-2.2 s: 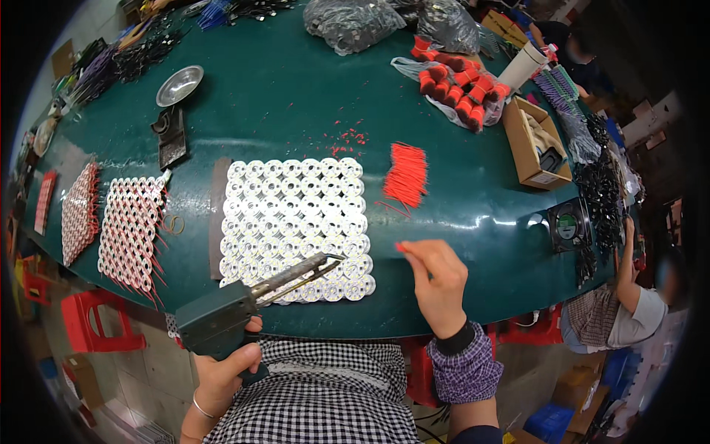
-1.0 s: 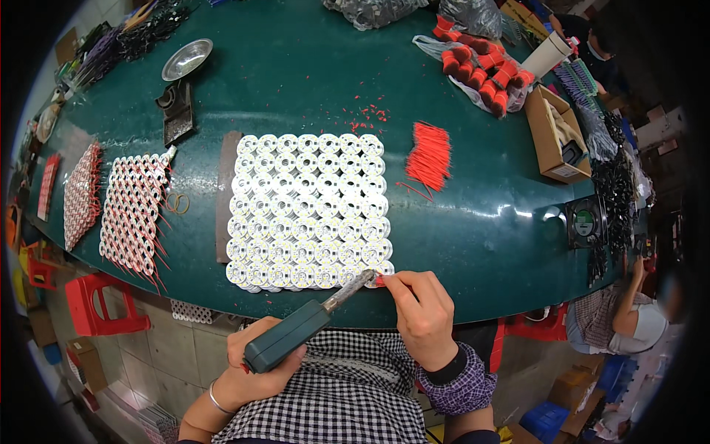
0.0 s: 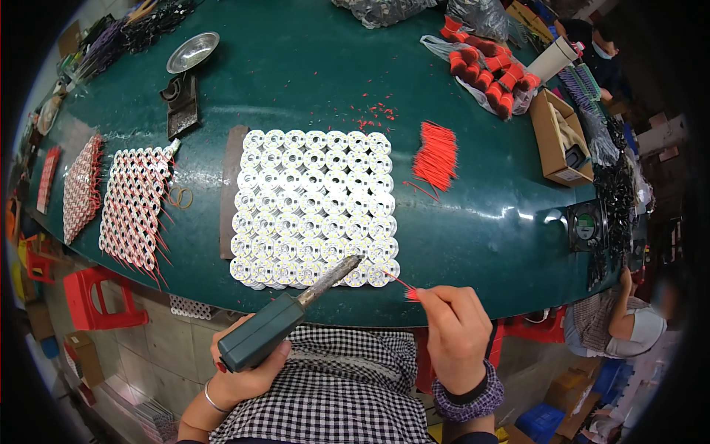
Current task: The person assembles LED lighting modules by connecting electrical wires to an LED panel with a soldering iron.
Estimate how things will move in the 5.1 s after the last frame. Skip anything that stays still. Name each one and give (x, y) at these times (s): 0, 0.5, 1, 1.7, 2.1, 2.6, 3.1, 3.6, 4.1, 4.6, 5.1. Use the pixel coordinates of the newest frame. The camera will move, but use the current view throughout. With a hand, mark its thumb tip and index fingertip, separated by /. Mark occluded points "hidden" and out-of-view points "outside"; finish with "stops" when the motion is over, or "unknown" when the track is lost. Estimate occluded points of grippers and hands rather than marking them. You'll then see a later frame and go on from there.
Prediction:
green soldering gun: (282, 314) (295, 324) (302, 325) (285, 322) (295, 327) (297, 331) (287, 314) (300, 311) (282, 313) (300, 306) (306, 304)
small bunch of red wires: (413, 294) (378, 285) (378, 286) (388, 279) (376, 288) (376, 287) (382, 268) (379, 265) (379, 266) (388, 259) (386, 260)
left hand: (286, 349)/(280, 329) (293, 353)/(290, 335) (297, 352)/(292, 338) (288, 352)/(282, 330) (292, 352)/(289, 335) (292, 356)/(287, 343) (290, 343)/(283, 323) (296, 336)/(291, 322) (288, 338)/(283, 322) (299, 330)/(292, 310) (303, 329)/(299, 311)
right hand: (429, 310)/(426, 289) (397, 301)/(390, 282) (394, 302)/(389, 282) (403, 295)/(398, 276) (391, 303)/(387, 283) (395, 301)/(383, 282) (396, 282)/(391, 263) (394, 280)/(389, 261) (395, 278)/(387, 263) (399, 276)/(399, 255) (398, 274)/(397, 255)

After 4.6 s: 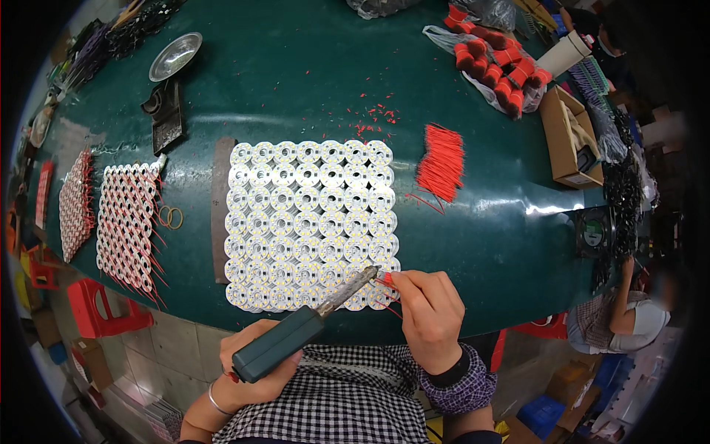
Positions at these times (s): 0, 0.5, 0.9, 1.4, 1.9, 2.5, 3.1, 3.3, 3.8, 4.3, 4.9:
green soldering gun: (298, 327) (305, 325) (307, 325) (293, 327) (290, 316) (299, 314) (290, 314) (298, 310) (307, 307) (290, 309) (297, 292)
small bunch of red wires: (388, 277) (386, 278) (384, 277) (385, 277) (381, 267) (378, 266) (387, 259) (388, 258) (386, 257) (386, 257) (379, 242)
left hand: (299, 351)/(291, 332) (303, 350)/(297, 334) (302, 350)/(299, 335) (297, 350)/(294, 337) (292, 346)/(286, 326) (297, 341)/(292, 327) (294, 343)/(289, 325) (297, 338)/(292, 319) (304, 334)/(300, 321) (294, 338)/(289, 323) (295, 321)/(290, 302)
right hand: (400, 294)/(400, 275) (399, 291)/(397, 274) (400, 290)/(396, 273) (400, 289)/(397, 272) (398, 282)/(392, 260) (400, 280)/(390, 258) (402, 271)/(398, 255) (402, 268)/(399, 252) (401, 264)/(396, 252) (402, 269)/(397, 250) (399, 249)/(391, 235)

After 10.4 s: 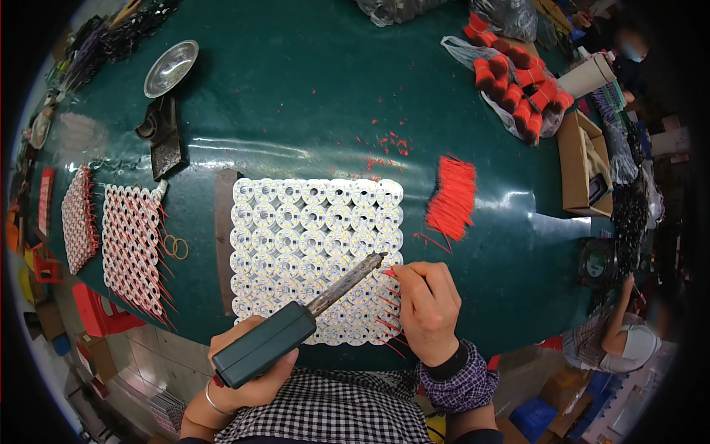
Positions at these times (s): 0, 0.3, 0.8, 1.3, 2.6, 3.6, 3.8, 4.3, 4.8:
green soldering gun: (288, 326) (282, 316) (297, 303) (308, 304) (310, 298) (102, 273) (219, 276) (297, 275) (308, 277)
small bunch of red wires: (390, 272) (394, 272) (387, 259) (385, 259) (391, 254) (395, 253) (400, 244) (385, 237) (385, 237)
left hand: (294, 355)/(289, 340) (288, 350)/(282, 325) (294, 338)/(291, 316) (301, 333)/(298, 321) (302, 332)/(299, 316) (134, 316)/(118, 278) (237, 318)/(204, 263) (293, 314)/(290, 292) (299, 313)/(296, 295)
right hand: (404, 281)/(402, 268) (408, 280)/(405, 270) (402, 266)/(396, 255) (398, 269)/(396, 255) (408, 265)/(404, 247) (410, 265)/(407, 246) (417, 261)/(414, 237) (400, 255)/(396, 231) (401, 245)/(396, 233)

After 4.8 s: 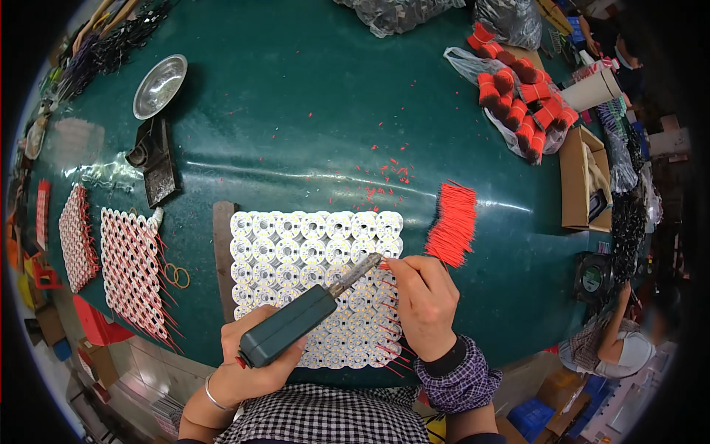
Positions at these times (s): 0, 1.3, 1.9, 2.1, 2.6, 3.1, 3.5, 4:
green soldering gun: (309, 307) (300, 314) (317, 301) (317, 301) (291, 302) (286, 288) (300, 283) (310, 283)
small bunch of red wires: (385, 265) (384, 263) (391, 258) (390, 258) (390, 256) (389, 237) (383, 238) (383, 239)
left hand: (303, 342)/(298, 325) (295, 346)/(295, 339) (307, 334)/(306, 317) (307, 334)/(304, 320) (294, 340)/(291, 324) (289, 330)/(282, 306) (295, 324)/(291, 306) (301, 318)/(297, 306)
right hand: (400, 272)/(396, 262) (399, 271)/(395, 261) (405, 270)/(402, 252) (404, 271)/(402, 253) (403, 268)/(402, 252) (405, 252)/(399, 236) stops

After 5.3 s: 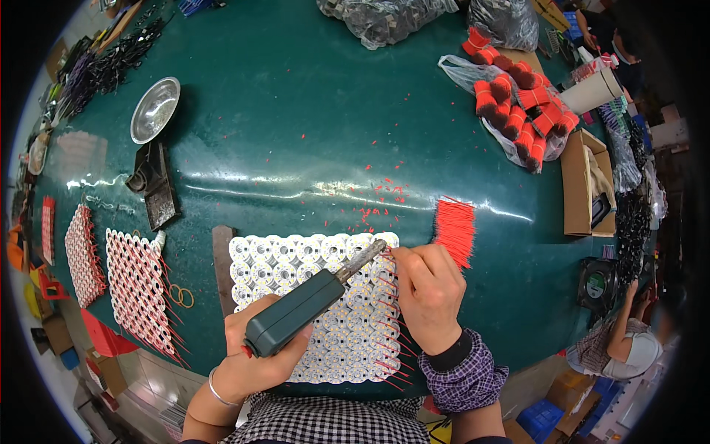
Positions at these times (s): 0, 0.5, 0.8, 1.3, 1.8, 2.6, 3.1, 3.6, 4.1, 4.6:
green soldering gun: (316, 294) (307, 298) (290, 297) (296, 299) (300, 297) (286, 302) (291, 305) (280, 311) (283, 312) (289, 305)
small bunch of red wires: (389, 253) (390, 254) (387, 256) (370, 252) (371, 250) (363, 255) (362, 256) (362, 256) (369, 260) (360, 255)
left hand: (308, 329)/(305, 315) (305, 333)/(301, 323) (292, 335)/(286, 318) (288, 336)/(285, 320) (291, 333)/(283, 326) (283, 340)/(277, 323) (285, 340)/(279, 326) (281, 347)/(275, 337) (284, 347)/(278, 332) (286, 338)/(281, 324)
right hand: (403, 263)/(400, 253) (403, 263)/(400, 254) (405, 267)/(400, 256) (384, 261)/(380, 252) (384, 262)/(380, 250) (375, 263)/(371, 258) (375, 265)/(371, 260) (374, 266)/(370, 258) (382, 275)/(379, 264) (376, 265)/(370, 257)

